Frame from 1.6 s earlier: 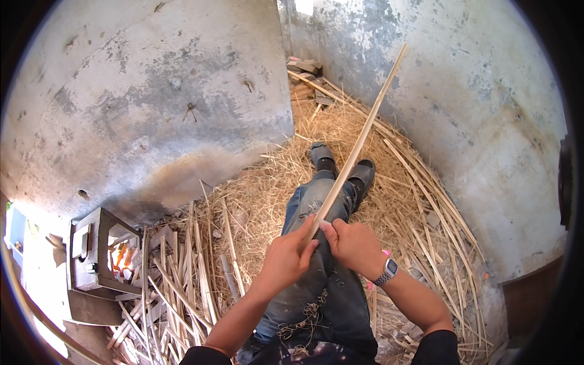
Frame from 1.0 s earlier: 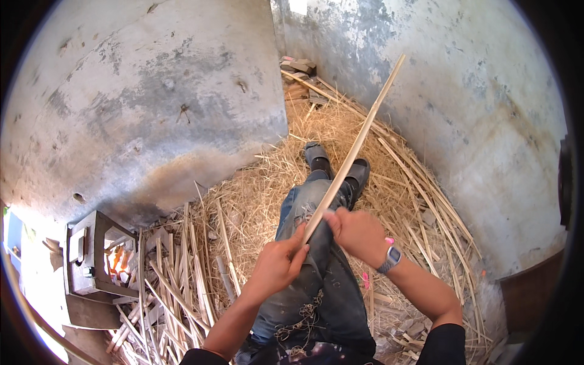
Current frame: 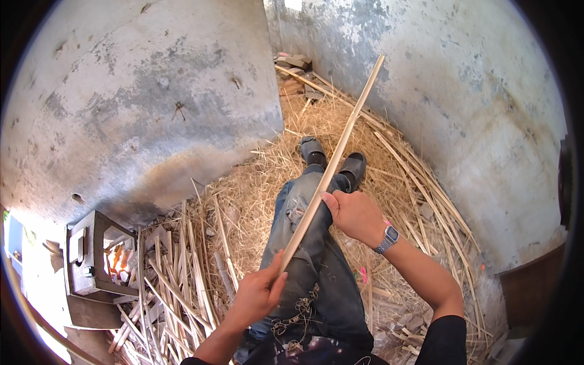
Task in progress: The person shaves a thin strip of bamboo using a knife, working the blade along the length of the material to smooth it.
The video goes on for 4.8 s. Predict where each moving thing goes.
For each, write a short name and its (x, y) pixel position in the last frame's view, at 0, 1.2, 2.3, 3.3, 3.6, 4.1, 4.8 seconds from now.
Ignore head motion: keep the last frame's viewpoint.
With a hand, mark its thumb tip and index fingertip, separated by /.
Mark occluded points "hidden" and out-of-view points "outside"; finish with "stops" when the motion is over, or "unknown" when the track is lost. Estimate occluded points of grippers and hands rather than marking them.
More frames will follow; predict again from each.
long thin bamboo strip: (332, 167) (332, 178) stops
knife with pink handle: (325, 194) (322, 214) (355, 152) (382, 138) (387, 142) (351, 157) (352, 155)
left hand: (285, 278)/(281, 252) (271, 300)/(266, 275) (263, 306)/(261, 286) (257, 306)/(264, 288) stops
right hand: (325, 194)/(341, 208) (326, 216)/(337, 218) (351, 156)/(357, 165) (368, 137)/(371, 145) (378, 143)/(379, 149) (354, 159)/(359, 168) (352, 158)/(359, 168)

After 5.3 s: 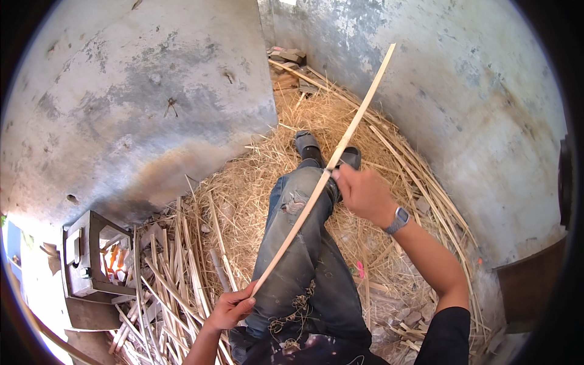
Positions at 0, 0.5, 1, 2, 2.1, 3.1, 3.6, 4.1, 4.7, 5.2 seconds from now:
long thin bamboo strip: (328, 172) (334, 171) (328, 168) (324, 170) (326, 169) (332, 172) (331, 163) (334, 156) (335, 151) (337, 150)
knife with pink handle: (333, 171) (343, 168) (320, 195) (332, 161) (342, 147) (330, 188) (319, 205) (340, 165) (312, 223) (338, 165)
left hand: (253, 301)/(259, 282) (258, 300)/(263, 282) (256, 300)/(265, 284) (249, 295)/(265, 288) (250, 295)/(266, 288) (259, 300)/(260, 281) (262, 299)/(261, 280) (275, 291)/(269, 271) (278, 288)/(272, 265) (280, 288)/(274, 265)
right hand: (339, 172)/(349, 179) (336, 182)/(347, 189) (322, 196)/(335, 202) (330, 174)/(340, 181) (340, 156)/(348, 165) (336, 186)/(347, 192) (324, 204)/(336, 210) (334, 180)/(344, 186) (318, 219)/(332, 222) (338, 178)/(349, 185)

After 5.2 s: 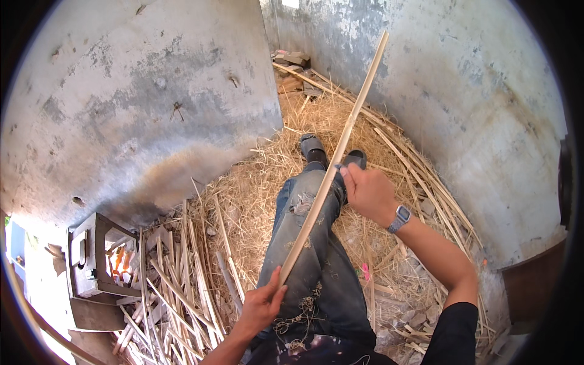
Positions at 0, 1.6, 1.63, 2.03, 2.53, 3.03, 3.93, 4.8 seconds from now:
long thin bamboo strip: (339, 152) (328, 147) (330, 147) (333, 149) (337, 147) (330, 144) (324, 147) (332, 151)
knife with pink handle: (340, 167) (328, 189) (332, 180) (329, 182) (309, 249) (319, 197) (308, 221) (319, 205)
left hand: (284, 291)/(278, 267) (295, 278)/(285, 254) (295, 279)/(286, 255) (299, 282)/(290, 258) (298, 279)/(290, 255) (290, 278)/(292, 258) (282, 273)/(292, 259) (296, 280)/(293, 260)
right hand: (341, 180)/(352, 187) (329, 193)/(341, 201) (333, 184)/(345, 193) (332, 185)/(343, 194) (313, 250)/(327, 254) (322, 199)/(335, 208) (310, 224)/(324, 230) (323, 212)/(335, 217)

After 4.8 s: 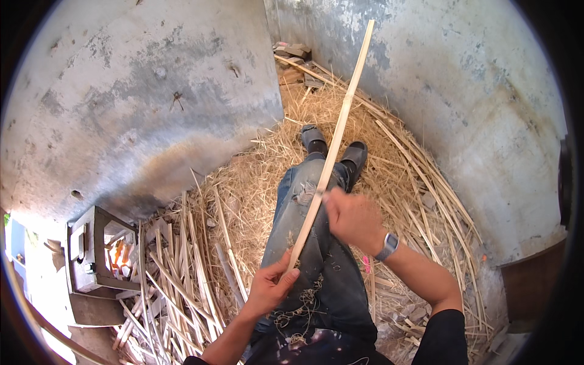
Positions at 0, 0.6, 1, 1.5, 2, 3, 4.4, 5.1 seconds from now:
long thin bamboo strip: (337, 140) (342, 144) (345, 149) (343, 145) (354, 142) (361, 138) (343, 125) (337, 128)
knife with pink handle: (323, 194) (325, 225) (346, 186) (345, 189) (331, 197) (309, 242) (327, 192) (315, 212)
left hand: (298, 271)/(295, 250) (304, 276)/(297, 250) (290, 293)/(288, 267) (291, 285)/(296, 275) (281, 271)/(285, 264) (278, 270)/(285, 265) (285, 260)/(287, 253) (284, 256)/(289, 251)
right hand: (327, 201)/(339, 207) (317, 235)/(333, 239) (329, 197)/(336, 206) (333, 192)/(346, 201) (334, 199)/(341, 209) (316, 243)/(322, 246) (325, 202)/(337, 210) (314, 219)/(327, 229)

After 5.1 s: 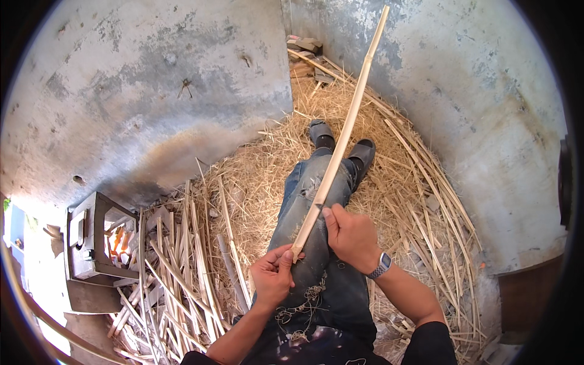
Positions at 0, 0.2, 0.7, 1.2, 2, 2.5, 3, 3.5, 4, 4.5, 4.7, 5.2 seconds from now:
long thin bamboo strip: (349, 125) (350, 121) (348, 124) (354, 123) (366, 127) (368, 127) (365, 129) (375, 132) (376, 132) (374, 136) (368, 128) (372, 144)
knife with pink handle: (323, 208) (310, 232) (322, 210) (315, 220) (300, 278) (356, 176) (326, 217) (316, 234) (299, 260) (358, 193) stops
left hand: (290, 251)/(294, 246) (289, 250)/(293, 245) (287, 248)/(294, 244) (287, 245)/(296, 242) (293, 247)/(297, 243) (293, 248)/(298, 244) (293, 246)/(298, 243) (290, 246)/(298, 243) (291, 248)/(295, 243) (286, 264)/(288, 257) (297, 264)/(297, 258) (290, 270)/(291, 274)
right hand: (322, 215)/(334, 226) (314, 231)/(327, 240) (321, 222)/(332, 232) (313, 231)/(326, 239) (302, 282)/(313, 280) (357, 184)/(363, 196) (323, 228)/(335, 236) (319, 237)/(319, 244) (300, 269)/(305, 263) (332, 206)/(343, 202) (336, 203)/(341, 202) (338, 201)/(348, 202)

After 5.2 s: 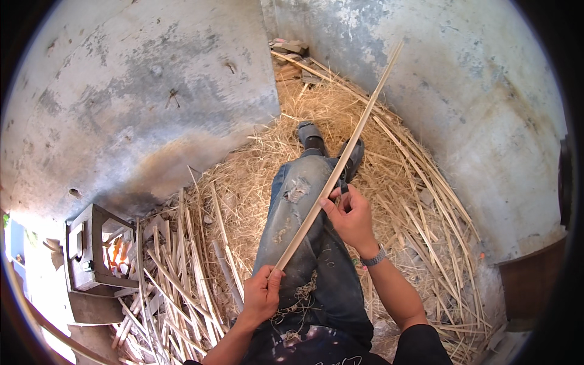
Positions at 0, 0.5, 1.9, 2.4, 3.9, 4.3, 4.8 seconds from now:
long thin bamboo strip: (352, 141) (347, 134) (346, 128) (347, 128) (338, 146) (326, 148) (325, 152)
knife with pink handle: (344, 189) (333, 191) (304, 216) (299, 222) (337, 168) (349, 134) (340, 146)
left hand: (279, 271)/(281, 275) (279, 252)/(284, 257) (278, 246)/(286, 253) (273, 242)/(289, 249) (236, 282)/(245, 287) (221, 287)/(226, 298) (215, 287)/(220, 297)
right hand: (321, 201)/(332, 201) (334, 196)/(335, 201) (313, 219)/(310, 212) (303, 234)/(300, 224) (341, 172)/(342, 164) (352, 140)/(352, 133) (347, 149)/(345, 141)

